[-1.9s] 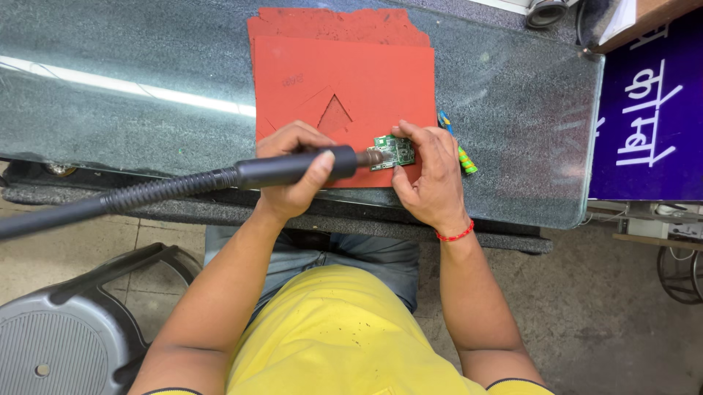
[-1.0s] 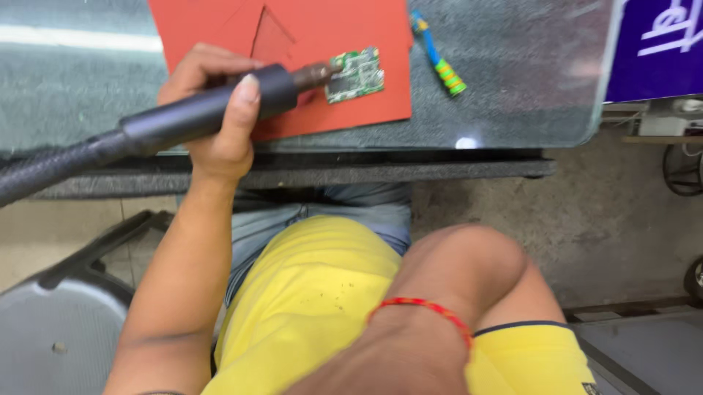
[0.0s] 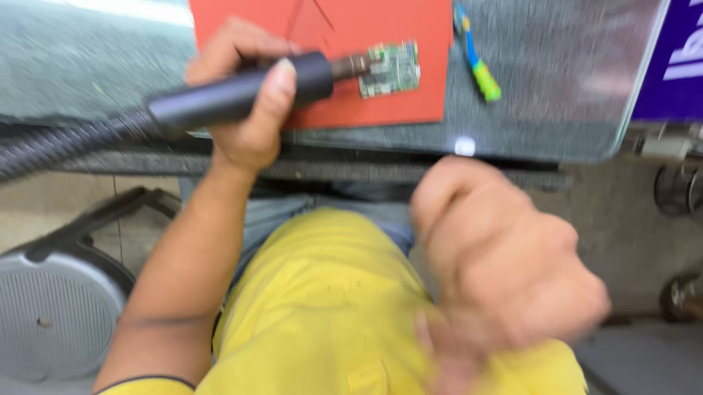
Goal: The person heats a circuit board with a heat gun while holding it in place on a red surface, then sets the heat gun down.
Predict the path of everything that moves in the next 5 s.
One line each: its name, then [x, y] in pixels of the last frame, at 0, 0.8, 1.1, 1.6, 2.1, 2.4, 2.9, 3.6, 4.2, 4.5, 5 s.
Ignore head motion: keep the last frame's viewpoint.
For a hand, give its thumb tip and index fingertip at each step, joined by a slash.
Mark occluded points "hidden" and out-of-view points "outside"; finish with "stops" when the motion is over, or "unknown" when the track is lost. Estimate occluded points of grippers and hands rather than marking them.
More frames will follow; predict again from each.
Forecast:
black heat gun: [245, 95] [251, 96] [247, 90] [249, 93] [256, 99] [255, 94] [237, 93] [224, 87] [238, 89] [250, 87] [239, 85]
green circuit board: [390, 70] [393, 57] [392, 57] [394, 54] [388, 58] [388, 55] [386, 54] [385, 55] [392, 69] [392, 79] [383, 71]
left hand: [288, 73]/[280, 58] [292, 68]/[286, 60] [288, 60]/[282, 53] [294, 65]/[286, 59] [300, 84]/[296, 76] [297, 62]/[285, 58] [274, 62]/[272, 61] [255, 52]/[256, 51] [279, 66]/[275, 66] [295, 65]/[286, 64] [282, 55]/[274, 55]
right hand: [371, 345]/[405, 299] [401, 85]/[429, 24] [407, 84]/[425, 25] [412, 79]/[426, 23] [410, 82]/[418, 30] [407, 85]/[423, 28] [407, 83]/[420, 29] [408, 74]/[426, 6] [371, 107]/[417, 19] [381, 128]/[408, 38] [382, 116]/[424, 30]

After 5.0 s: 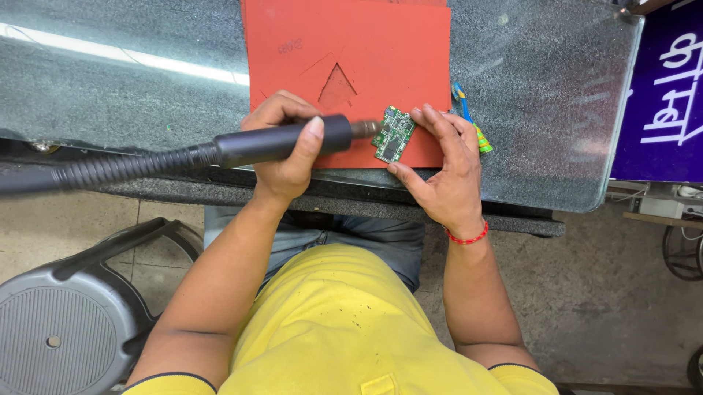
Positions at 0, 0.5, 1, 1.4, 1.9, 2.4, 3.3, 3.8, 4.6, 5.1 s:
black heat gun: [286, 142] [288, 153] [289, 153] [282, 148] [286, 148] [279, 149] [278, 141] [318, 123] [311, 123] [290, 153]
green circuit board: [393, 135] [388, 141] [395, 129] [394, 129] [393, 130] [386, 126] [393, 134] [413, 110] [391, 106] [395, 126]
left hand: [320, 122]/[313, 121] [321, 149]/[321, 141] [321, 139]/[314, 129] [313, 133]/[309, 130] [317, 133]/[311, 127] [305, 130]/[299, 120] [305, 115]/[297, 113] [342, 112]/[338, 117] [328, 108]/[325, 114] [309, 133]/[305, 120]
right hand: [392, 169]/[425, 108] [395, 168]/[416, 114] [383, 161]/[427, 113] [393, 171]/[412, 106] [396, 155]/[404, 101] [390, 148]/[404, 104] [384, 157]/[410, 122] [416, 147]/[434, 120] [391, 141]/[418, 108] [393, 155]/[413, 108]

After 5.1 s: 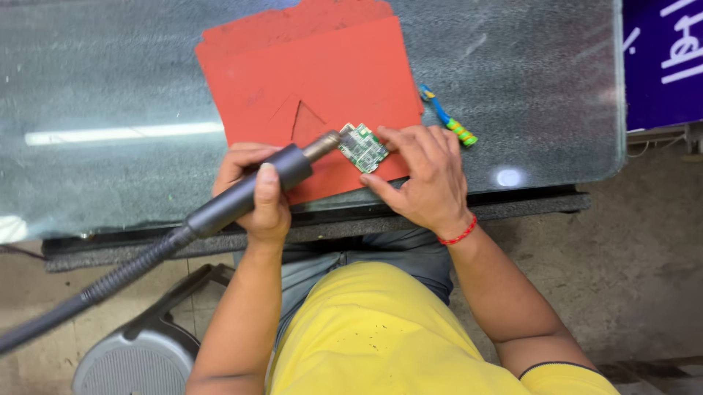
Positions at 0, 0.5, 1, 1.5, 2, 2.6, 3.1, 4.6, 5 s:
black heat gun: [254, 191] [261, 187] [256, 176] [250, 176] [244, 175] [254, 170] [246, 170] [260, 186] [258, 189]
green circuit board: [362, 148] [369, 147] [368, 153] [367, 151] [359, 152] [361, 152] [361, 151] [378, 149] [374, 150]
left hand: [270, 170]/[267, 155] [286, 171]/[283, 156] [278, 152]/[276, 148] [275, 149]/[272, 147] [269, 149]/[266, 147] [279, 147]/[273, 145] [270, 144]/[265, 144] [288, 168]/[286, 165] [288, 172]/[284, 167]
right hand: [365, 177]/[378, 130] [366, 179]/[389, 133] [366, 184]/[379, 140] [366, 180]/[381, 139] [368, 179]/[395, 127] [363, 180]/[394, 130] [364, 181]/[394, 131] [377, 168]/[402, 124] [365, 177]/[392, 128]

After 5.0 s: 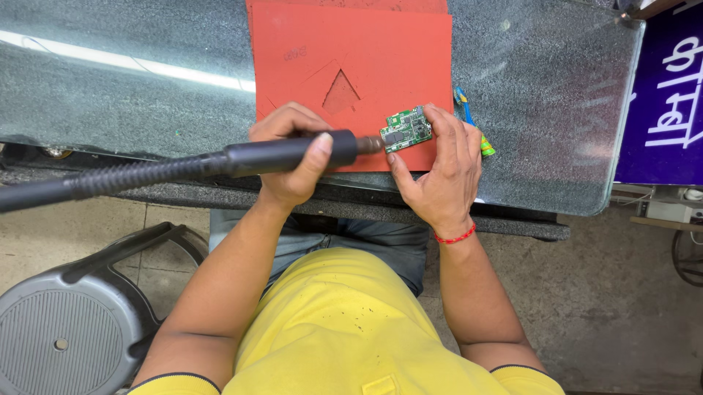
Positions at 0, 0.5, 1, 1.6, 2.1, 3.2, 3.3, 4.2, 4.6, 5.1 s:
black heat gun: [294, 154] [295, 151] [289, 150] [304, 160] [280, 145] [282, 146] [284, 153] [279, 148] [271, 138] [289, 173]
green circuit board: [406, 129] [403, 131] [402, 127] [401, 128] [401, 130] [396, 130] [397, 129] [398, 127] [393, 126] [389, 135]
left hand: [327, 139]/[320, 135] [329, 138]/[321, 134] [321, 136]/[316, 131] [338, 148]/[327, 142] [309, 126]/[308, 129] [311, 126]/[306, 128] [313, 137]/[309, 135] [302, 130]/[302, 122] [289, 121]/[289, 115] [327, 169]/[321, 155]
right hand: [392, 157]/[429, 108] [411, 149]/[422, 106] [414, 146]/[424, 105] [413, 147]/[421, 108] [413, 150]/[422, 110] [409, 152]/[421, 114] [408, 151]/[421, 113] [409, 148]/[421, 110] [406, 146]/[418, 109] [403, 152]/[415, 113]

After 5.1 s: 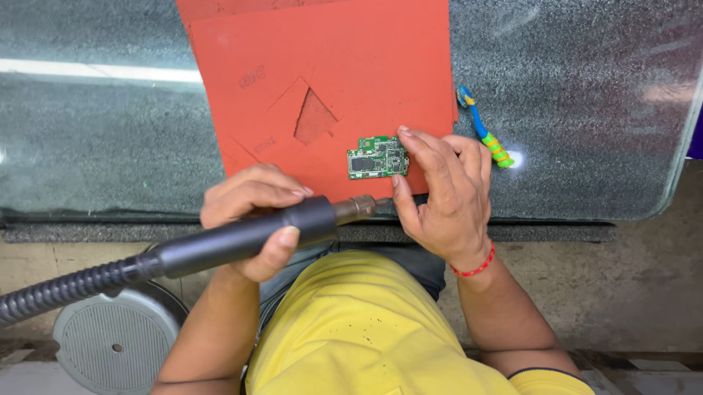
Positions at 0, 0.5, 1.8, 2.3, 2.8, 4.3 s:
black heat gun: [250, 238] [226, 211] [236, 206] [241, 213] [226, 211] [213, 207]
left hand: [293, 231]/[291, 201] [254, 190]/[254, 172] [266, 187]/[266, 169] [274, 190]/[269, 170] [264, 196]/[268, 174] [250, 189]/[261, 175]
right hand: [399, 174]/[408, 133] [395, 183]/[409, 140] [401, 182]/[404, 139] [404, 177]/[409, 134] [413, 180]/[415, 148] [406, 173]/[411, 140]

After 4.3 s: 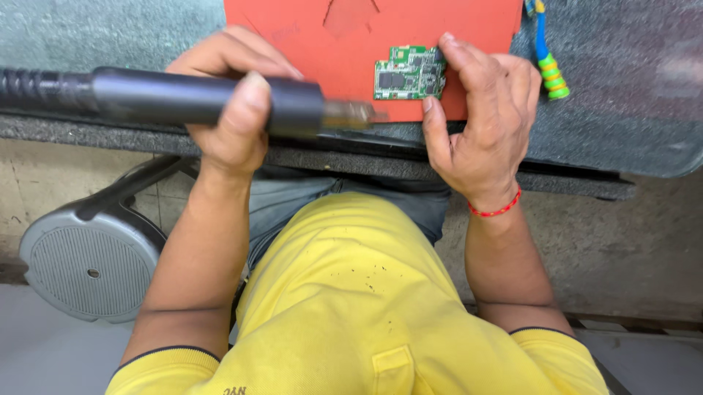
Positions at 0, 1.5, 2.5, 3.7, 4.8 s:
black heat gun: [214, 102] [233, 94] [252, 120] [256, 111] [251, 104]
green circuit board: [410, 74] [405, 85] stops
left hand: [263, 81]/[273, 75] [280, 79]/[282, 67] [287, 93]/[287, 80] [294, 88]/[294, 73] [281, 78]/[282, 66]

